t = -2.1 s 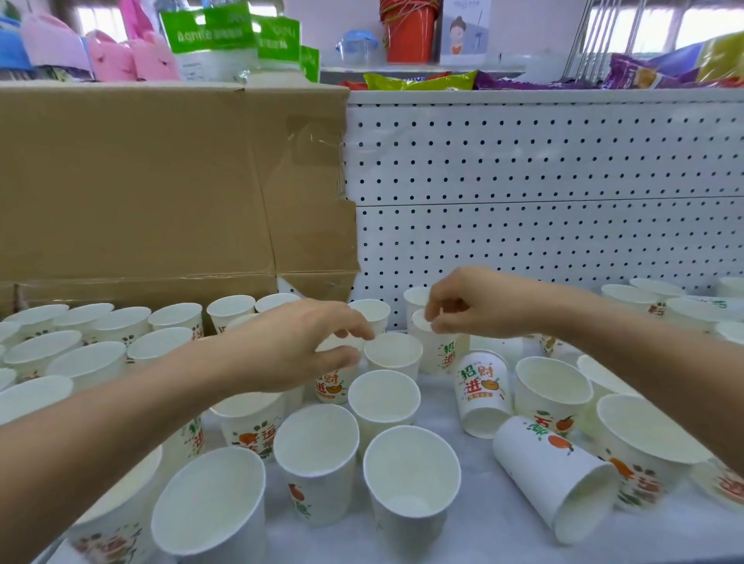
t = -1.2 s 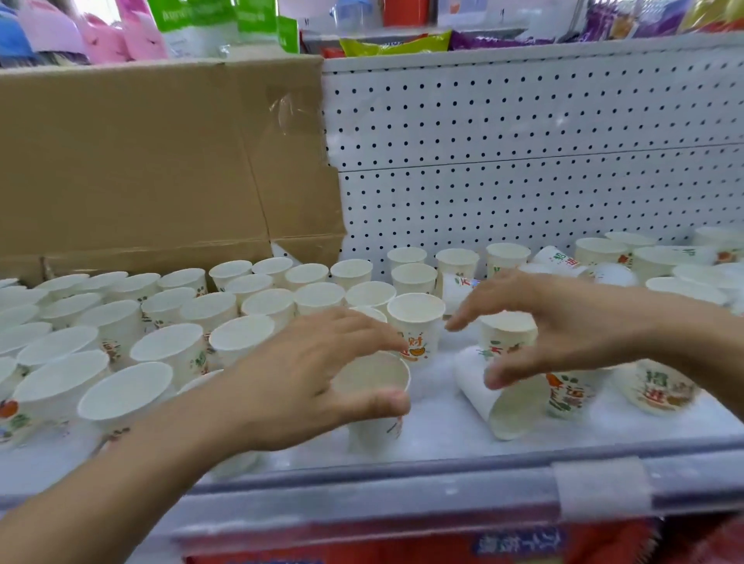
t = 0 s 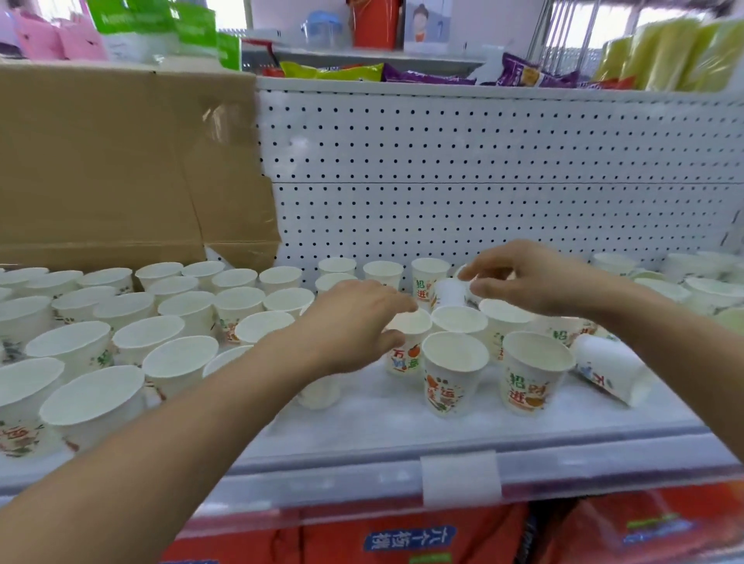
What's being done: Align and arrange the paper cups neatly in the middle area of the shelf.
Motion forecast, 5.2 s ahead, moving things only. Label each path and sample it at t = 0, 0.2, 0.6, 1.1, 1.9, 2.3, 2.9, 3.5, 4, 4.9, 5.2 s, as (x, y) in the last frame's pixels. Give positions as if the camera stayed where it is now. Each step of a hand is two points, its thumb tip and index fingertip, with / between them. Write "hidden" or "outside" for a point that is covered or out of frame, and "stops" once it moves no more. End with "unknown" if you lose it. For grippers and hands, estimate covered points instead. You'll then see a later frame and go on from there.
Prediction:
white printed paper cup: (407, 341) (401, 340) (381, 357) (381, 357) (381, 357) (381, 357) (381, 357) (381, 357) (381, 357) hidden hidden
white printed paper cup: (330, 309) (330, 309) (330, 309) (397, 302) (382, 302) (336, 294) stops
white printed paper cup: (450, 294) (450, 294) (450, 294) (445, 295) (426, 302) stops
white printed paper cup: hidden hidden hidden hidden (483, 277) (483, 277) (473, 279) (458, 277) stops
white printed paper cup: (535, 370) (535, 370) (535, 370) (535, 370) (535, 370) (535, 370) (535, 370) (535, 370) (528, 357) (693, 325) (693, 325)
left hand: (408, 334)/(419, 305) (392, 335)/(382, 338) (404, 265)/(401, 278) (389, 289)/(379, 282) (412, 278)/(405, 275) (479, 265)/(472, 258) (474, 268)/(469, 259) (511, 252)/(509, 249) (552, 369)/(564, 324) outside/(702, 313) (676, 329)/(658, 312)
right hand: (473, 283)/(459, 280) (474, 269)/(463, 268) (446, 287)/(459, 275) (437, 292)/(462, 285) (487, 240)/(481, 243) (524, 271)/(530, 275) (511, 279)/(537, 279) (544, 272)/(535, 268) (657, 352)/(600, 330) (728, 310)/(698, 300) (720, 338)/(731, 329)

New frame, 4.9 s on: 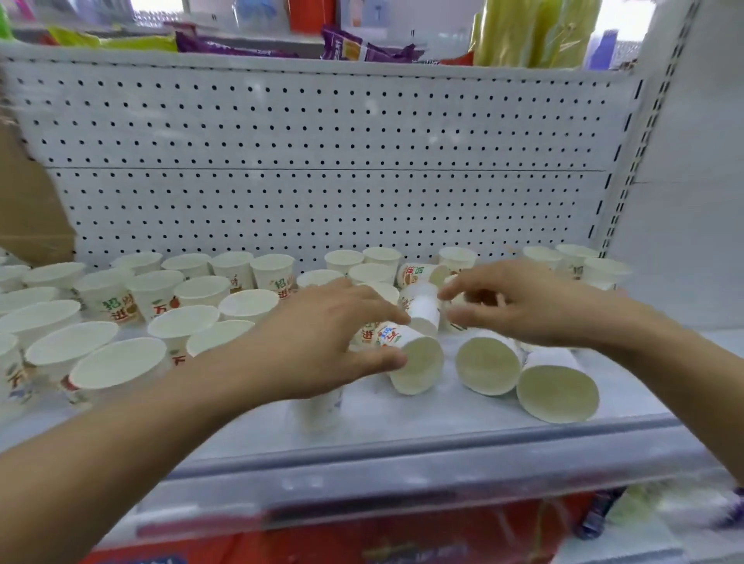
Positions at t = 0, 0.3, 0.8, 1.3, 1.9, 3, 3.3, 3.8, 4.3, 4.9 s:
white printed paper cup: (488, 361) (496, 366) (481, 341) (466, 341) stops
white printed paper cup: (556, 384) (556, 384) (556, 384) (556, 384) (544, 367) (538, 357) (538, 357) (508, 347) (495, 341) (495, 341)
white printed paper cup: hidden hidden hidden (560, 326) (560, 326) (560, 326) (560, 326) (560, 326) (571, 333) (592, 321)
left hand: (415, 357)/(416, 314) (428, 331)/(426, 311) (409, 332)/(403, 345) (456, 323)/(458, 305) (438, 278)/(445, 268) (445, 273)/(448, 266) (586, 304)/(568, 274) (552, 357)/(527, 302) (590, 350)/(559, 308) (637, 326)/(594, 267)
right hand: (445, 310)/(434, 299) (467, 341)/(484, 331) (476, 305)/(495, 321) (568, 425)/(528, 336) (555, 397)/(525, 342) (600, 281)/(593, 262) (634, 299)/(625, 274) (673, 368)/(637, 296) (657, 364)/(619, 309) (658, 355)/(634, 297)

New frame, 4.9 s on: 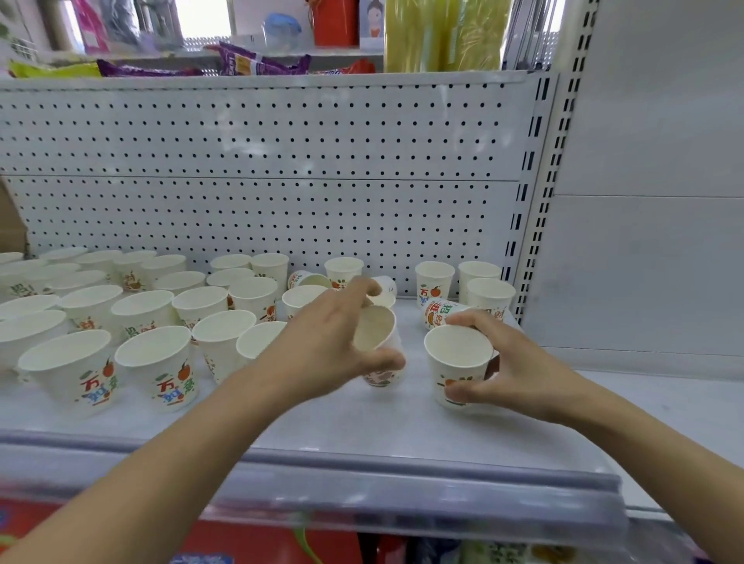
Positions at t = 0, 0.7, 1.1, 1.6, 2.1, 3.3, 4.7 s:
white printed paper cup: (378, 345) (357, 359) stops
white printed paper cup: (444, 313) (444, 313) (439, 317) (434, 312) (437, 332) stops
white printed paper cup: (369, 311) (369, 311) (369, 311) (369, 311) (365, 308) (381, 324) (381, 324)
white printed paper cup: (384, 288) (384, 288) (384, 288) (384, 288) (384, 288) (374, 275) (370, 296)
white printed paper cup: (341, 312) (341, 312) (341, 312) (340, 315) (327, 297) (336, 310) (336, 310)
left hand: (405, 355)/(387, 286) (371, 325)/(377, 298) (323, 281)/(332, 265) (348, 302)/(342, 294) (319, 271)/(317, 273) (312, 246)/(309, 251) (398, 272)/(405, 270)
right hand: (445, 392)/(443, 323) (448, 302)/(458, 276) (429, 331)/(437, 285) (412, 320)/(415, 289) (376, 315)/(368, 310) (386, 257)/(382, 254) (479, 280)/(478, 279)

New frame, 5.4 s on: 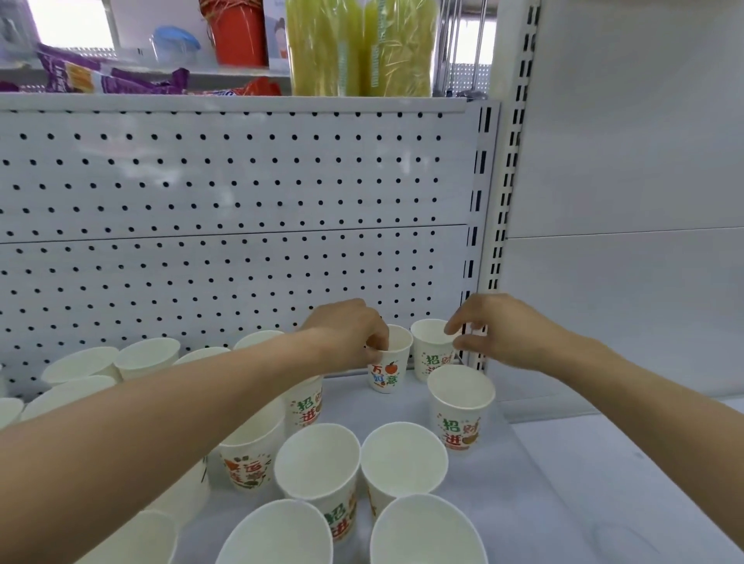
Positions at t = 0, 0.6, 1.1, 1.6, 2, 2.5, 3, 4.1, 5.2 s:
white printed paper cup: (302, 402) (302, 402) (302, 402) (300, 391) (327, 369) (345, 354) (337, 354) (332, 358) (341, 347)
white printed paper cup: (258, 341) (258, 341) hidden hidden hidden hidden (256, 359) (286, 358) (281, 360)
white printed paper cup: hidden hidden hidden hidden hidden hidden hidden (201, 370) (240, 367)
left hand: (382, 353)/(384, 347) (388, 342)/(391, 339) (378, 330)/(382, 314) (312, 367)/(310, 373) (319, 357)/(323, 356) (340, 347)/(345, 340) (250, 362)/(261, 340) (225, 348)/(230, 335) (246, 368)/(249, 346)
right hand: (454, 340)/(445, 332) (451, 336)/(444, 336) (453, 332)/(441, 321) (382, 338)/(374, 327) (394, 343)/(386, 332) (396, 341)/(385, 337) (343, 342)/(335, 333) (315, 341)/(307, 331) (291, 342)/(286, 330)

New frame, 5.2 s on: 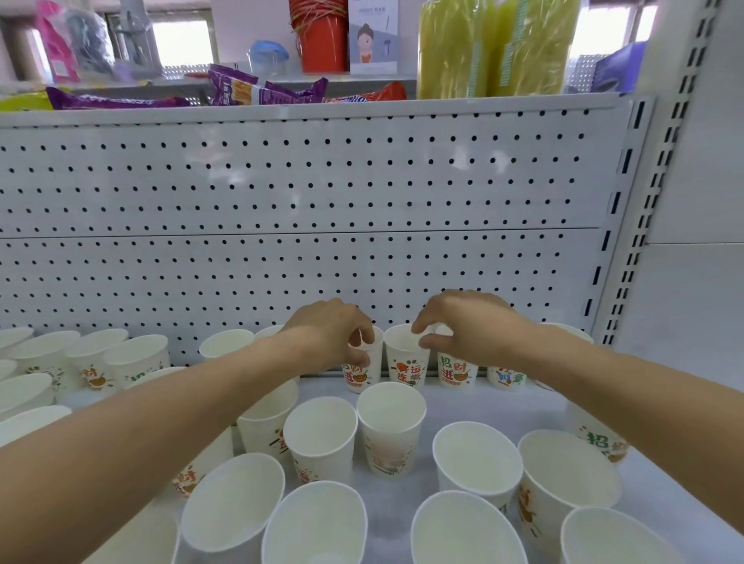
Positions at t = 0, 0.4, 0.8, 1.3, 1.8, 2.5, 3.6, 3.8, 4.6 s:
white printed paper cup: (566, 481) (566, 481) (564, 473) (539, 426) (559, 432) (542, 411) (552, 394) stops
white printed paper cup: (598, 430) (598, 430) (599, 420) (597, 422) (596, 409) (603, 401) (600, 391) (611, 380) (611, 380)
white printed paper cup: (363, 358) (360, 351) (356, 345) stops
left hand: (370, 359)/(369, 339) (471, 390)/(470, 366) (557, 505)/(611, 429) (554, 447)/(570, 380) (591, 455)/(563, 374) (562, 424)/(554, 376) (536, 397)/(538, 389) (536, 391)/(536, 363) (402, 447)/(409, 384)
right hand: (418, 338)/(409, 326) (588, 391)/(554, 354) (588, 419)/(568, 376) (616, 436)/(599, 393) (609, 433)/(597, 356) (611, 411)/(607, 383) (622, 392)/(618, 383) (629, 395)/(613, 352) (476, 503)/(441, 464)

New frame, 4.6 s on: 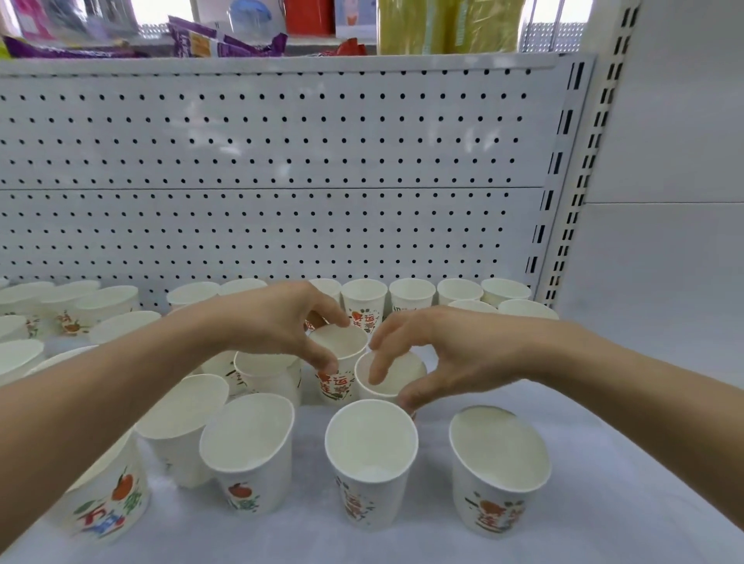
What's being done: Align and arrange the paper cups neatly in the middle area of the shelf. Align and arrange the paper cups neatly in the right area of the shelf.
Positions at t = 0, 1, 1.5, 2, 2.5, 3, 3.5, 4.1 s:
white printed paper cup: (371, 459) (371, 459) (371, 459) (392, 477) (494, 398) (502, 382) (505, 377) (510, 371)
white printed paper cup: (498, 467) (498, 467) (498, 467) (514, 487) (569, 391) (569, 380) (567, 379) (564, 386)
white printed paper cup: (391, 378) (418, 331) (425, 333) stops
white printed paper cup: (337, 363) (370, 334) stops
left hand: (339, 372)/(354, 324) (372, 333)/(376, 328) (393, 330)/(398, 316) (407, 513)/(434, 417) (514, 416)/(501, 371) (516, 380)/(516, 370) (522, 385)/(512, 359) (276, 361)/(294, 354)
right hand: (389, 408)/(365, 379) (415, 329)/(422, 329) (432, 337)/(422, 322) (500, 503)/(459, 425) (556, 396)/(563, 366) (571, 376)/(565, 369) (562, 372)/(547, 353) (366, 387)/(355, 370)

